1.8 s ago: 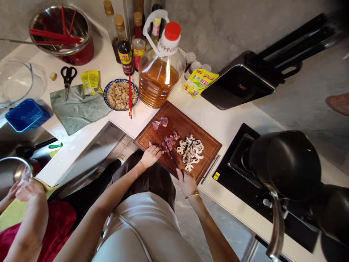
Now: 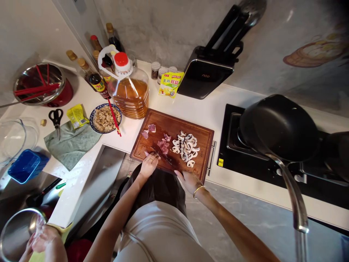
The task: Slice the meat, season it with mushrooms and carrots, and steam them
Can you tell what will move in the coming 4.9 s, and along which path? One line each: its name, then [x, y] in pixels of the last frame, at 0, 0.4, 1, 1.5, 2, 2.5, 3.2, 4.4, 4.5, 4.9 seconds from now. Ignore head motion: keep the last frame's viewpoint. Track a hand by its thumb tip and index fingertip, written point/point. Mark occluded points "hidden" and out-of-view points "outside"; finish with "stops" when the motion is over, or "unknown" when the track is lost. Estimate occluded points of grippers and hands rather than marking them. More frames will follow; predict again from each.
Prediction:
black kitchen knife: [166, 159] [157, 148] [162, 156] [163, 158] [165, 160] [162, 151] [167, 160] [164, 158] [163, 157] [158, 148]
right hand: [174, 169]/[176, 169] [165, 158]/[166, 162] [172, 166]/[174, 168] [172, 168]/[175, 170] [176, 171]/[180, 174] [170, 161]/[171, 164] [177, 171]/[178, 171] [173, 170]/[175, 173] [175, 171]/[177, 175] [168, 159]/[172, 166]

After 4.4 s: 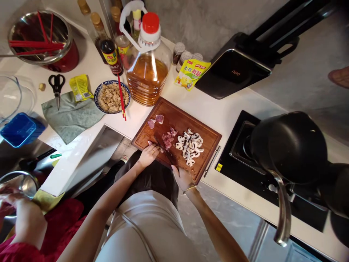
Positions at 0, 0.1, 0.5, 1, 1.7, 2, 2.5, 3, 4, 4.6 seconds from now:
black kitchen knife: [165, 151] [164, 151] [161, 140] [166, 140] [165, 150] [173, 146] [166, 155] [164, 144] [159, 143] [165, 152]
right hand: [172, 166]/[173, 168] [174, 167]/[174, 170] [169, 153]/[170, 161] [172, 154]/[174, 164] [173, 166]/[172, 168] [179, 163]/[178, 168] [174, 168]/[175, 171] [172, 160]/[171, 159] [167, 157]/[168, 159] [172, 167]/[173, 168]

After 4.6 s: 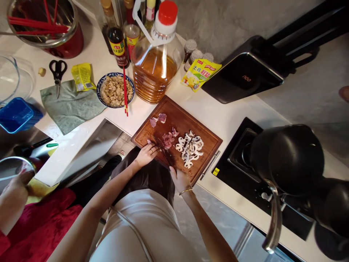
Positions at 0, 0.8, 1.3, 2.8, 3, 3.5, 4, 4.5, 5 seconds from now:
black kitchen knife: [165, 152] [161, 141] [164, 152] [165, 146] [165, 151] [162, 150] [166, 148] [166, 152] [156, 145]
piece of raw meat: [154, 145] [155, 146] [154, 146] [154, 145] [153, 145] [146, 141] [154, 145] stops
left hand: [157, 153]/[160, 151] [158, 153]/[160, 150] [156, 153]/[160, 151] [155, 150]/[155, 148] [156, 148]/[155, 147] [147, 141]/[146, 141] [158, 151]/[156, 148] [159, 151]/[161, 148] [157, 151]/[157, 152]
right hand: [171, 167]/[172, 168] [165, 153]/[165, 153] [171, 166]/[171, 165] [171, 163]/[170, 163] [170, 164]/[170, 164] [169, 164]/[166, 167] [172, 165]/[172, 165] [172, 165]/[172, 163] [163, 159]/[167, 160]

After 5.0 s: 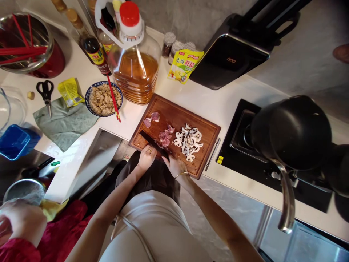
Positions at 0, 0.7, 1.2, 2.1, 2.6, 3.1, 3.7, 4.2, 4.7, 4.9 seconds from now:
black kitchen knife: [154, 145] [162, 150] [157, 146] [163, 150] [159, 143] [162, 148] [156, 144] [160, 143] [164, 151] [154, 140]
right hand: [164, 158]/[168, 158] [171, 162]/[173, 162] [165, 160]/[170, 160] [172, 163]/[173, 160] [165, 153]/[165, 152] [170, 160]/[171, 161] [165, 158]/[169, 159] [169, 157]/[170, 155] [172, 161]/[173, 161] [162, 152]/[165, 155]

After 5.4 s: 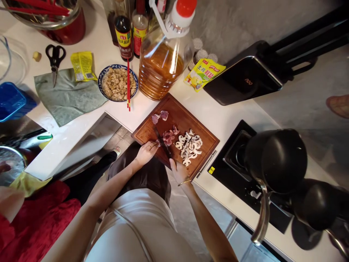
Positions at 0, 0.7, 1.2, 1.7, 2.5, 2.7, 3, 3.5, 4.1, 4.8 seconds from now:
black kitchen knife: [163, 143] [160, 141] [162, 135] [164, 147] [156, 134] [162, 138] [161, 145] [163, 147] [160, 140] [163, 154]
right hand: [171, 159]/[170, 157] [167, 154]/[166, 157] [171, 152]/[168, 156] [168, 160]/[168, 163] [164, 149]/[163, 153] [169, 154]/[168, 158] [168, 158]/[168, 161] [169, 159]/[169, 163] [169, 155]/[167, 154] [169, 163]/[171, 163]

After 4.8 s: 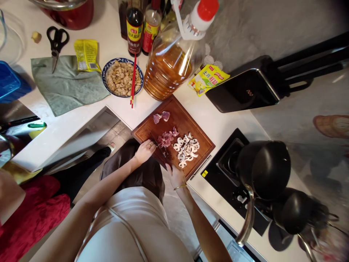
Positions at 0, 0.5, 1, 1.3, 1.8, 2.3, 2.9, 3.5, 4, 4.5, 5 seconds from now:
black kitchen knife: [160, 154] [159, 137] [162, 148] [155, 138] [158, 144] [160, 142] [163, 140] [159, 151] [162, 135] [166, 132] hidden
left hand: [155, 147]/[155, 148] [154, 149]/[158, 146] [155, 147]/[157, 146] [155, 147]/[159, 145] [154, 147]/[157, 146] [155, 146]/[158, 145] [155, 147]/[158, 144] [154, 146]/[154, 147] [155, 147]/[158, 145] [160, 148]/[162, 146] [159, 143]/[160, 140]
right hand: [166, 163]/[168, 163] [166, 153]/[163, 154] [168, 161]/[167, 158] [161, 150]/[160, 154] [164, 157]/[163, 157] [167, 155]/[165, 158] [167, 154]/[165, 150] [167, 164]/[168, 163] [167, 148]/[163, 151] [171, 149]/[163, 154] unknown

